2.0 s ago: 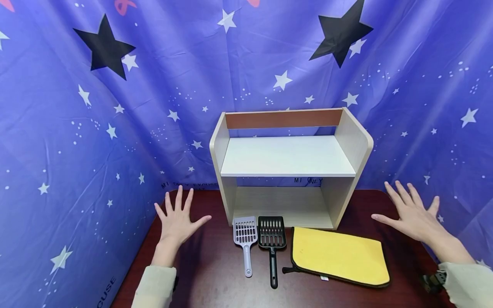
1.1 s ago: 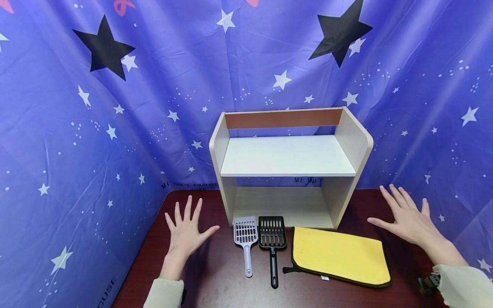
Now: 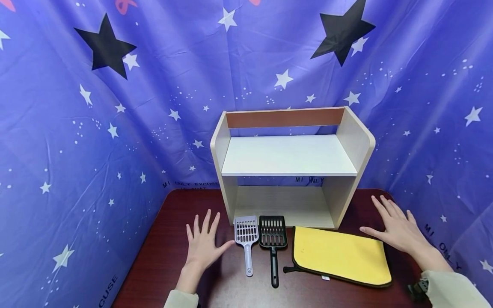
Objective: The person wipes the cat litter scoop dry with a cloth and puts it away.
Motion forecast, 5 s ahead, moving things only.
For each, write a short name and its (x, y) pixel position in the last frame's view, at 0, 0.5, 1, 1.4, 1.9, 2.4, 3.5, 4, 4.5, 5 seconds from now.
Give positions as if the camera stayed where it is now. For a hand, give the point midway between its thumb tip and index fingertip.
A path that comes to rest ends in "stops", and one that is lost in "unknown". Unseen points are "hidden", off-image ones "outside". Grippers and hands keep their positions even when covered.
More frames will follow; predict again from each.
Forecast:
left hand: (229, 229) (236, 233) (241, 236) (246, 240) (251, 245) (257, 250) (272, 262) (277, 267) stops
right hand: (373, 212) (368, 217) (364, 225) (362, 231) (360, 236) (358, 238) (352, 241) stops

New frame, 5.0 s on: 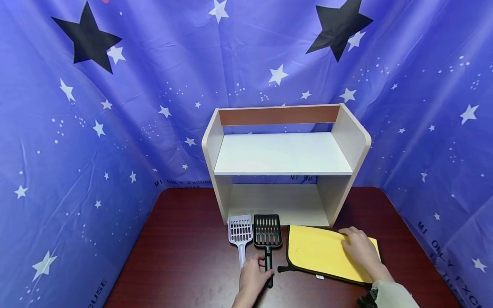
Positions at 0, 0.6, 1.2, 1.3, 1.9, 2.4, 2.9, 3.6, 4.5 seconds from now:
black litter scoop: (268, 240) (272, 241) (273, 240) (274, 240) (272, 229) (273, 228) (271, 223) (271, 221) (282, 225)
yellow cloth with black trim: (334, 254) (333, 254) (327, 253) (325, 252) (324, 249) (317, 247) (308, 237) (306, 231) (302, 230)
left hand: (273, 267) (269, 268) (267, 262) (265, 259) (259, 249) (258, 248) (255, 245) (253, 240) (262, 241)
right hand: (346, 239) (348, 241) (343, 239) (341, 237) (336, 231) (326, 225) (314, 220) (312, 216) (310, 217)

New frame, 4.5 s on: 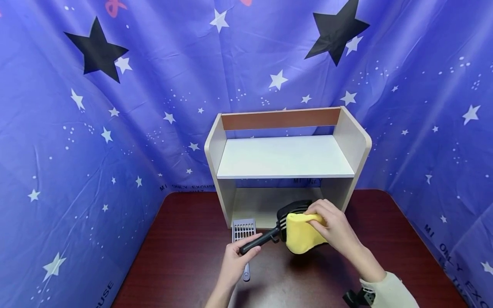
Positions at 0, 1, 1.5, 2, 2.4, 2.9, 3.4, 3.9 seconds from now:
yellow cloth with black trim: (304, 233) (303, 234) (302, 234) (303, 233) (305, 231) (310, 225) (311, 224) (306, 227)
left hand: (264, 243) (273, 248) (271, 249) (266, 250) (263, 249) (258, 248) (253, 243) (254, 240)
right hand: (311, 219) (308, 217) (310, 216) (314, 214) (318, 214) (323, 212) (323, 211) (315, 216)

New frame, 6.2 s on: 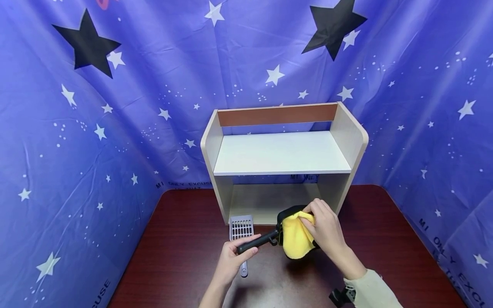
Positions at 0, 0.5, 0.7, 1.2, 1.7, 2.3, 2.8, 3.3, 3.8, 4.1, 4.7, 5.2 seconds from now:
black litter scoop: (281, 232) (280, 233) (279, 233) (277, 232) (274, 230) (267, 231) (269, 234) (276, 238) (279, 238) (278, 237) (275, 235) (274, 236)
yellow cloth with black trim: (297, 235) (299, 234) (299, 234) (302, 233) (305, 231) (315, 226) (319, 222) (308, 217) (297, 215) (292, 219) (287, 219) (296, 222)
left hand: (262, 244) (258, 245) (257, 246) (254, 245) (250, 243) (240, 241) (241, 243) (247, 246) (251, 246) (251, 246) (249, 242) (244, 243)
right hand: (307, 216) (310, 216) (311, 217) (313, 217) (316, 216) (327, 214) (329, 211) (317, 208) (306, 212) (299, 217) (296, 225) (303, 223)

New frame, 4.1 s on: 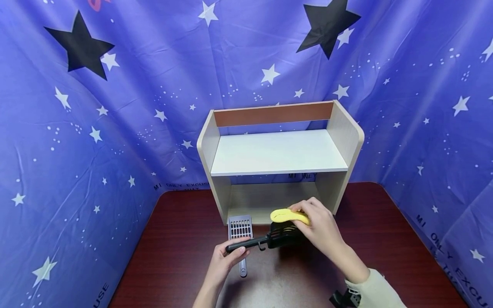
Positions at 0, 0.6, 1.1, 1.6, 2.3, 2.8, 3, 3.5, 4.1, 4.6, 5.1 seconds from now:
black litter scoop: (276, 236) (273, 234) (272, 236) (269, 236) (272, 239) (273, 243) (274, 245) (273, 245) (267, 238) stops
yellow cloth with black trim: (290, 218) (284, 218) (293, 221) (305, 230) (302, 229) (293, 228) (290, 229) (288, 230) (301, 233) (307, 236) (310, 236)
left hand: (249, 246) (247, 242) (242, 243) (238, 243) (240, 240) (241, 242) (241, 242) (239, 242) (232, 240) (230, 238) (234, 240)
right hand: (296, 216) (293, 224) (301, 222) (310, 224) (304, 226) (294, 226) (293, 232) (295, 234) (303, 229) (309, 229) (313, 223)

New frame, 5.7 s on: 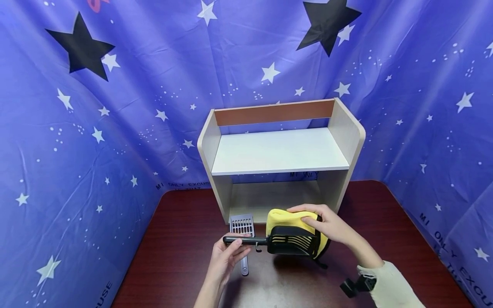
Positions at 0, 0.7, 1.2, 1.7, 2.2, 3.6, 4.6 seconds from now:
black litter scoop: (277, 241) (278, 242) (276, 241) (274, 238) (269, 235) (273, 237) (273, 239)
yellow cloth with black trim: (296, 224) (294, 225) (295, 226) (306, 231) (312, 238) (310, 231) (305, 230)
right hand: (299, 215) (295, 221) (296, 223) (303, 223) (311, 224) (306, 218) (303, 222)

